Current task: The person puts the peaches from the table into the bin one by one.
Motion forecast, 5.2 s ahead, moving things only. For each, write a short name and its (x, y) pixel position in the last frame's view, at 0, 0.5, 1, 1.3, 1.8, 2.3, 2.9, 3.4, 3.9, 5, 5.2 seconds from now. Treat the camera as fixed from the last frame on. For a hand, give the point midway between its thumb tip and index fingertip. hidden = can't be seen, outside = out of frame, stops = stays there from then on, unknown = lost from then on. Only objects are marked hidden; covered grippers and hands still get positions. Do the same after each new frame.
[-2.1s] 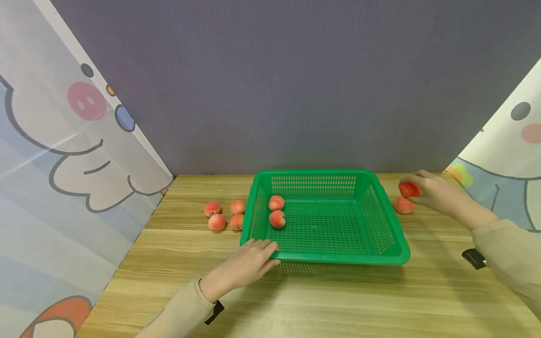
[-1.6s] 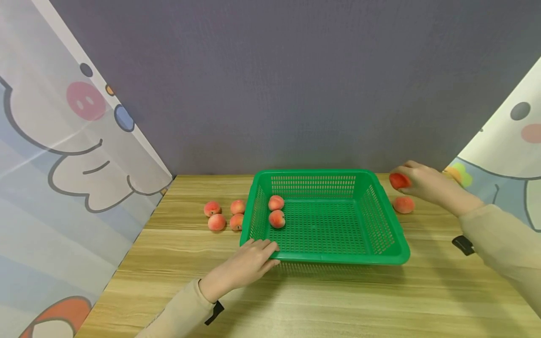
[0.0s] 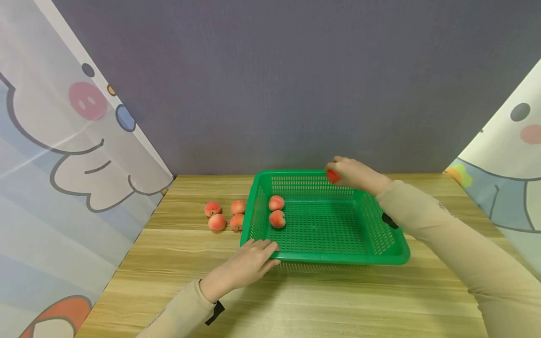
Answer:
red-orange peach: (334, 176) (317, 179) (306, 184) (300, 189) (297, 194) (295, 198) stops
right hand: (333, 179) (316, 184) (304, 188) (299, 193) (294, 198) (292, 203) (290, 204) (291, 206) (290, 206) (293, 192) (297, 189)

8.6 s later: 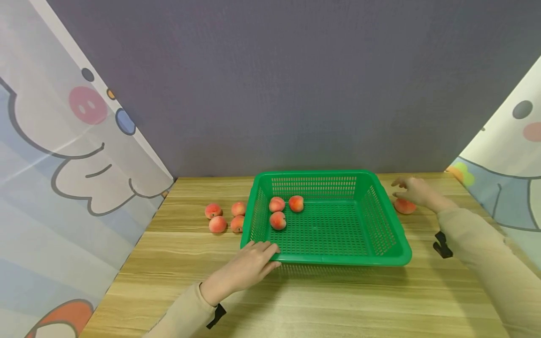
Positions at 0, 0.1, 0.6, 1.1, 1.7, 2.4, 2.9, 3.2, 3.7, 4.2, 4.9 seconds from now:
pink-orange peach: (405, 206) (405, 206) (405, 206) (404, 205) (403, 204) (402, 203) (403, 203) (406, 200) (408, 190) (410, 178) (403, 169)
right hand: (398, 191) (399, 193) (401, 199) (404, 202) (407, 206) (406, 206) (407, 205) (409, 203) (413, 193) (415, 183) (407, 172)

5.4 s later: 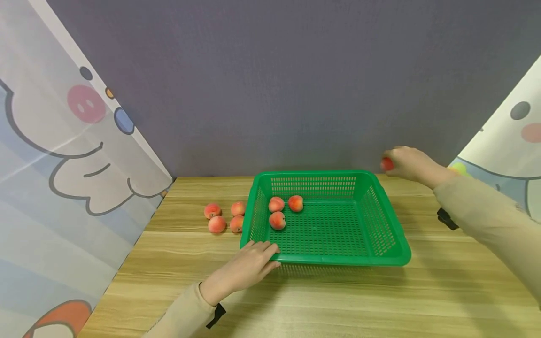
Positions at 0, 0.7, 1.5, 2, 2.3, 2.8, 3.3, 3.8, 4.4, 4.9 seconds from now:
pink-orange peach: (387, 163) (353, 162) (321, 174) (311, 183) (307, 189) (301, 197) (298, 205) (297, 211) (296, 215) (295, 217)
right hand: (391, 166) (354, 164) (321, 177) (309, 188) (305, 192) (299, 200) (296, 209) (294, 217) (294, 221) (293, 224)

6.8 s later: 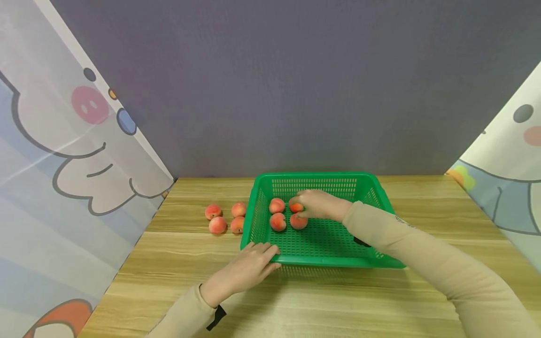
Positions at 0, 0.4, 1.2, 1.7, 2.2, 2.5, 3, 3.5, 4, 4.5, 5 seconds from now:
left hand: (278, 268) (279, 267) (278, 268) (278, 268) (277, 268) (278, 268) (278, 268) (278, 268) (280, 266) (255, 241) (235, 228)
right hand: (295, 215) (304, 211) (337, 212) (352, 226) (359, 244) (364, 256) (365, 268) stops

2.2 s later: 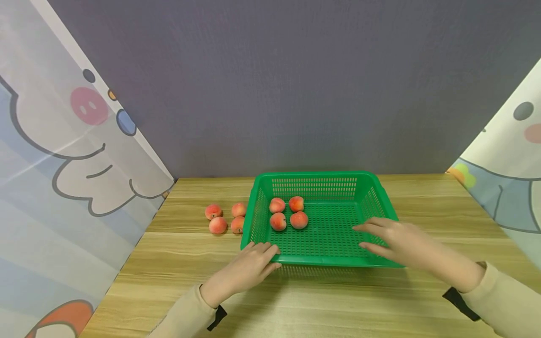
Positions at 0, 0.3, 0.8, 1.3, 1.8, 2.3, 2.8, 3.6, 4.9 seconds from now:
left hand: (277, 268) (278, 268) (278, 268) (278, 268) (280, 265) (255, 241) (234, 228) (219, 223) (218, 226)
right hand: (359, 243) (364, 255) (366, 267) stops

